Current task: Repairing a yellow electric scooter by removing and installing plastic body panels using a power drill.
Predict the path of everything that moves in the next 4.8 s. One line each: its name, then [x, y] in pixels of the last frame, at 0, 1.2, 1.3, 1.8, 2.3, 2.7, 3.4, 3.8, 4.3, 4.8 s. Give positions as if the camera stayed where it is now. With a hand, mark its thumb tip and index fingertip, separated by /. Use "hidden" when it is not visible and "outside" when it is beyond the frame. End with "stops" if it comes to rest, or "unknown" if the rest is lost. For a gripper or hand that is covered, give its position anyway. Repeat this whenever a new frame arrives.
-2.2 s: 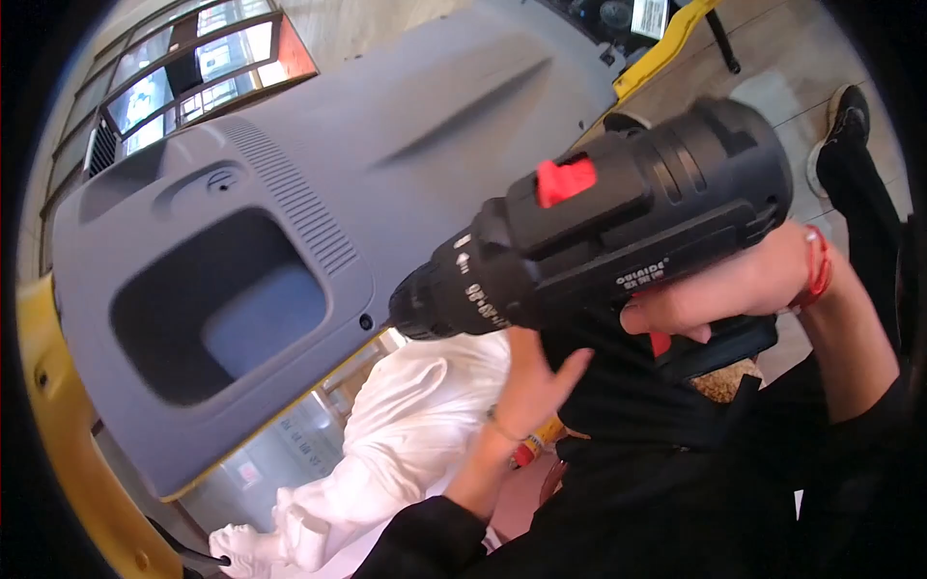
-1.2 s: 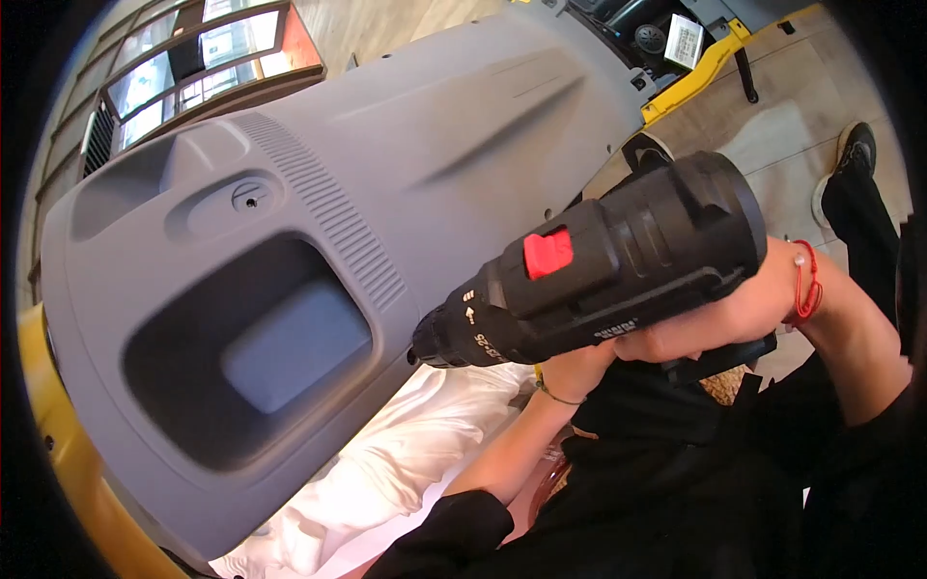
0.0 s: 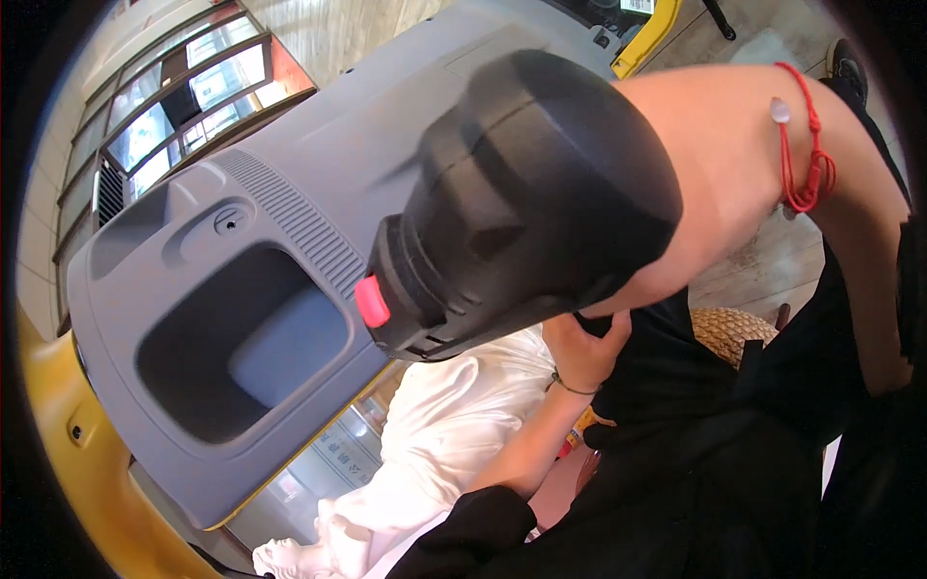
black cordless power drill: [514, 217] [504, 204] [522, 221] [548, 209] [556, 231] [605, 221] [637, 424] [583, 410] [588, 414] [595, 401]
left hand: [622, 306]/[560, 262] [548, 282]/[545, 261] [497, 279]/[504, 251] [429, 274]/[433, 255] [413, 282]/[394, 250] [402, 303]/[396, 261] [448, 415]/[559, 316] [512, 374]/[548, 371] [514, 367]/[558, 365] [533, 364]/[569, 365]
right hand: [558, 311]/[529, 285] [622, 308]/[606, 301] [620, 323]/[611, 315] [644, 336]/[627, 323] [638, 346]/[644, 345] [668, 339]/[627, 323] [671, 444]/[641, 375] [603, 392]/[585, 352] [430, 333]/[419, 320] [416, 321]/[420, 309]

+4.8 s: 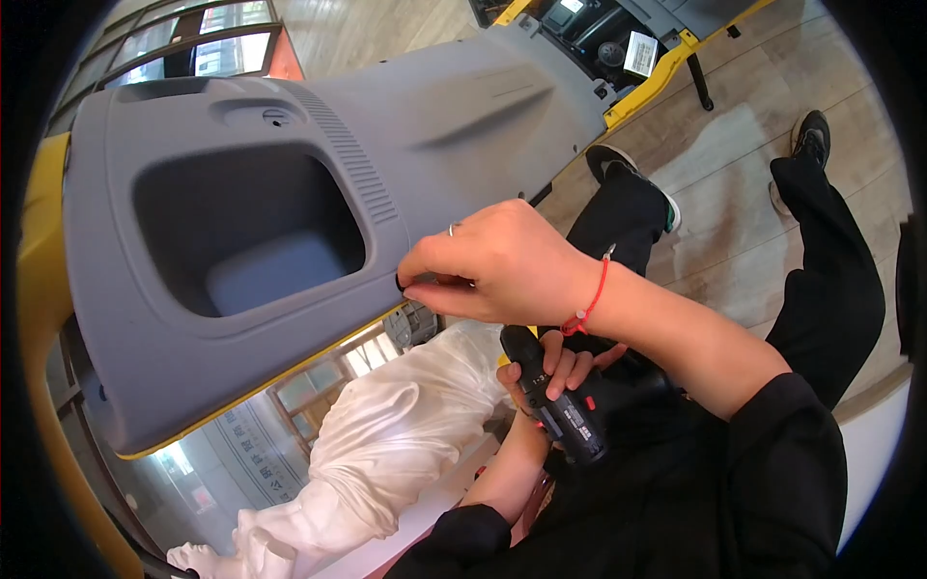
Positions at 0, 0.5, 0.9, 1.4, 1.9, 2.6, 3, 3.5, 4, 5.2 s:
black cordless power drill: [568, 405] [571, 411] [566, 406] [594, 381] [587, 290] [616, 372] [606, 366] [690, 208] [631, 158] [618, 173]
small metal screw: [401, 285] [408, 282] [483, 301] [458, 329] [446, 341] hidden hidden hidden hidden hidden
left hand: [507, 368]/[542, 371] [515, 371]/[553, 368] [510, 368]/[549, 366] [545, 356]/[570, 357] [629, 329]/[648, 300] [585, 339]/[613, 340] [546, 321]/[578, 332] [576, 299]/[569, 272] [572, 292]/[579, 284] [551, 256]/[558, 262]
right hand: [420, 290]/[427, 279] [423, 293]/[426, 279] [495, 308]/[490, 288] [467, 424]/[475, 412] [448, 340]/[455, 327] [660, 287]/[639, 272] [631, 397]/[619, 344] [688, 275]/[676, 259] [650, 200]/[653, 201] [644, 199]/[629, 208]

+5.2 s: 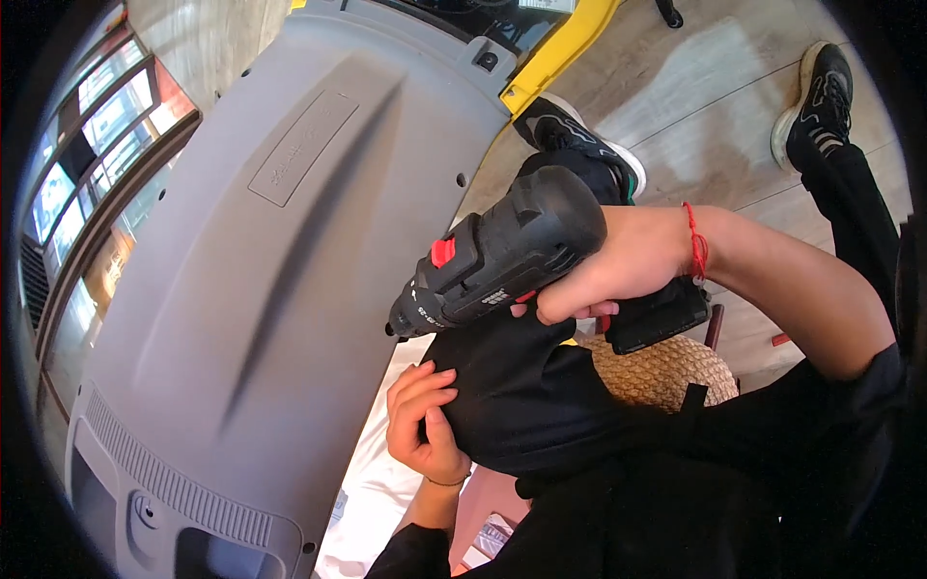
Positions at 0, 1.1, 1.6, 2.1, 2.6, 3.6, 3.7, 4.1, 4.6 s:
black cordless power drill: [510, 258] [485, 299] [513, 235] [538, 254] [535, 253] [540, 343] [539, 334] [534, 266] [524, 322]
left hand: [436, 402]/[450, 393] [431, 404]/[445, 396] [440, 409]/[456, 401] [437, 418]/[454, 413] [441, 420]/[459, 415] [449, 405]/[458, 400] [453, 398]/[464, 394] stops
right hand: [553, 319]/[534, 314] [534, 311]/[546, 284] [534, 307]/[553, 315] [556, 317]/[545, 300] [564, 315]/[520, 293] [586, 335]/[560, 291] [572, 347]/[553, 305] [531, 375]/[540, 372] [512, 412]/[497, 392]

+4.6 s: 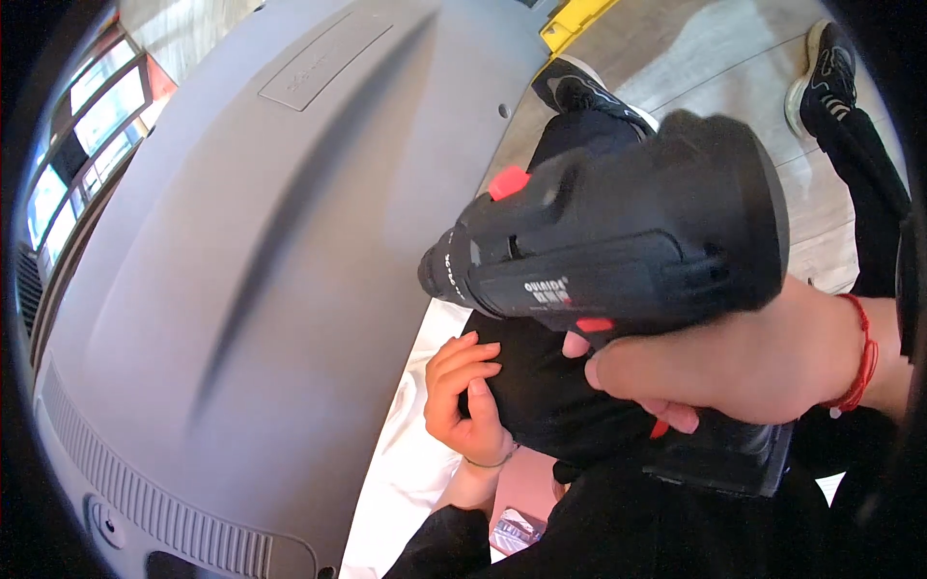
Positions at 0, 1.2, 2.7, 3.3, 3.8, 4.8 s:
black cordless power drill: [608, 246] [625, 209] [625, 191] [623, 173] [629, 174] [615, 162]
right hand: [602, 380]/[569, 356] [648, 344]/[634, 349] [664, 294]/[631, 312] [672, 273]/[661, 281] [672, 270]/[643, 263] [655, 226]/[637, 206]

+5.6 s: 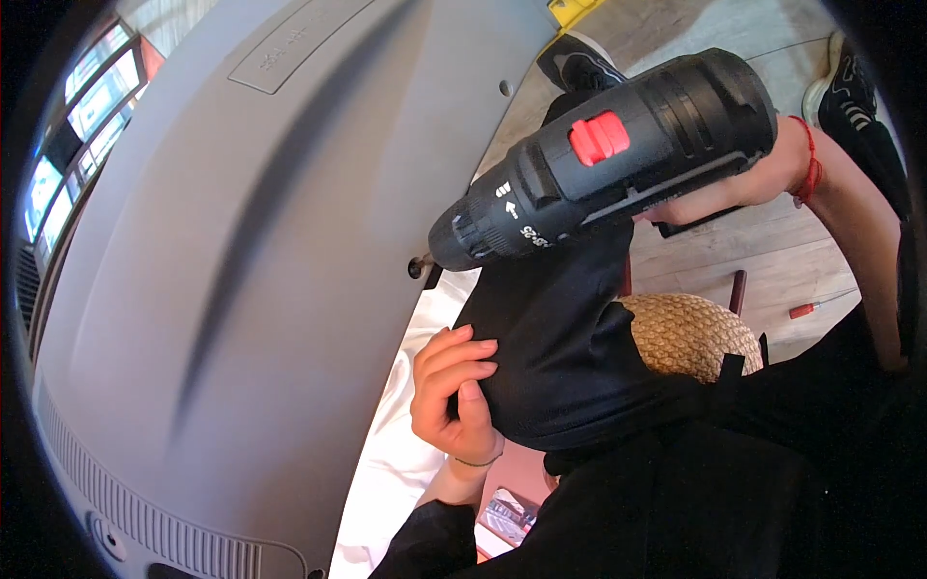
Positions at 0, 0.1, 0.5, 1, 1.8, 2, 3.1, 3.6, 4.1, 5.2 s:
black cordless power drill: [616, 162] [622, 165] [623, 173] [626, 180] [628, 161] [617, 166] [622, 181] [637, 183] [688, 208] [740, 492]
small metal screw: [414, 268] [414, 268] [414, 268] [414, 268] [414, 268] [414, 268] [414, 268] [410, 275] [423, 301] [547, 473]
left hand: [468, 381]/[486, 370] [468, 381]/[486, 371] [468, 381]/[486, 371] [469, 383]/[484, 373] [470, 386]/[486, 373] [465, 391]/[482, 377] [467, 388]/[483, 376] [489, 378]/[438, 319] [424, 328]/[447, 274] [532, 542]/[546, 530]
right hand: [667, 220]/[628, 183] [675, 221]/[636, 186] [674, 211]/[637, 179] [670, 217]/[637, 188] [676, 225]/[647, 201] [681, 229]/[652, 204] [663, 257]/[612, 240] [672, 269]/[631, 244] [714, 316]/[676, 284] [712, 518]/[706, 506]

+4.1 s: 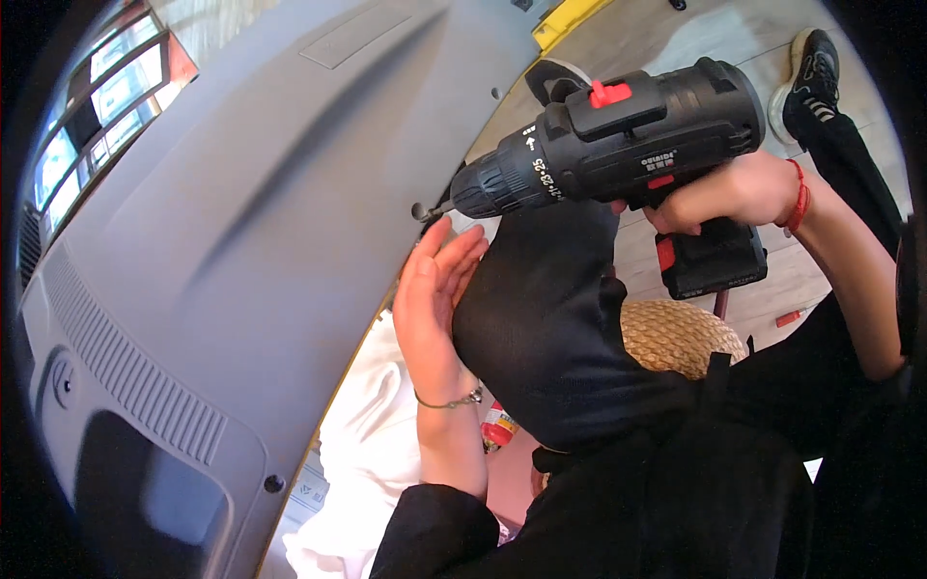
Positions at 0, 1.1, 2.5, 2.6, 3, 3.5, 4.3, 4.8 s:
black cordless power drill: [630, 145] [739, 443] [724, 253] [764, 281] [720, 270] [651, 101] [620, 96] [598, 103]
small metal screw: [424, 216] [526, 396] hidden hidden hidden hidden hidden hidden
left hand: [422, 255]/[445, 225] [517, 484]/[531, 470] [452, 218]/[456, 213] [493, 193]/[501, 186] [500, 252]/[501, 236] [475, 217]/[449, 196] [527, 239]/[529, 245] [514, 241]/[524, 252]
right hand: [668, 228]/[634, 213] [713, 483]/[704, 466] [742, 320]/[755, 332] [753, 335]/[762, 346] [709, 328]/[696, 286] [660, 152]/[647, 130] [662, 94]/[637, 75] [640, 110]/[615, 92]

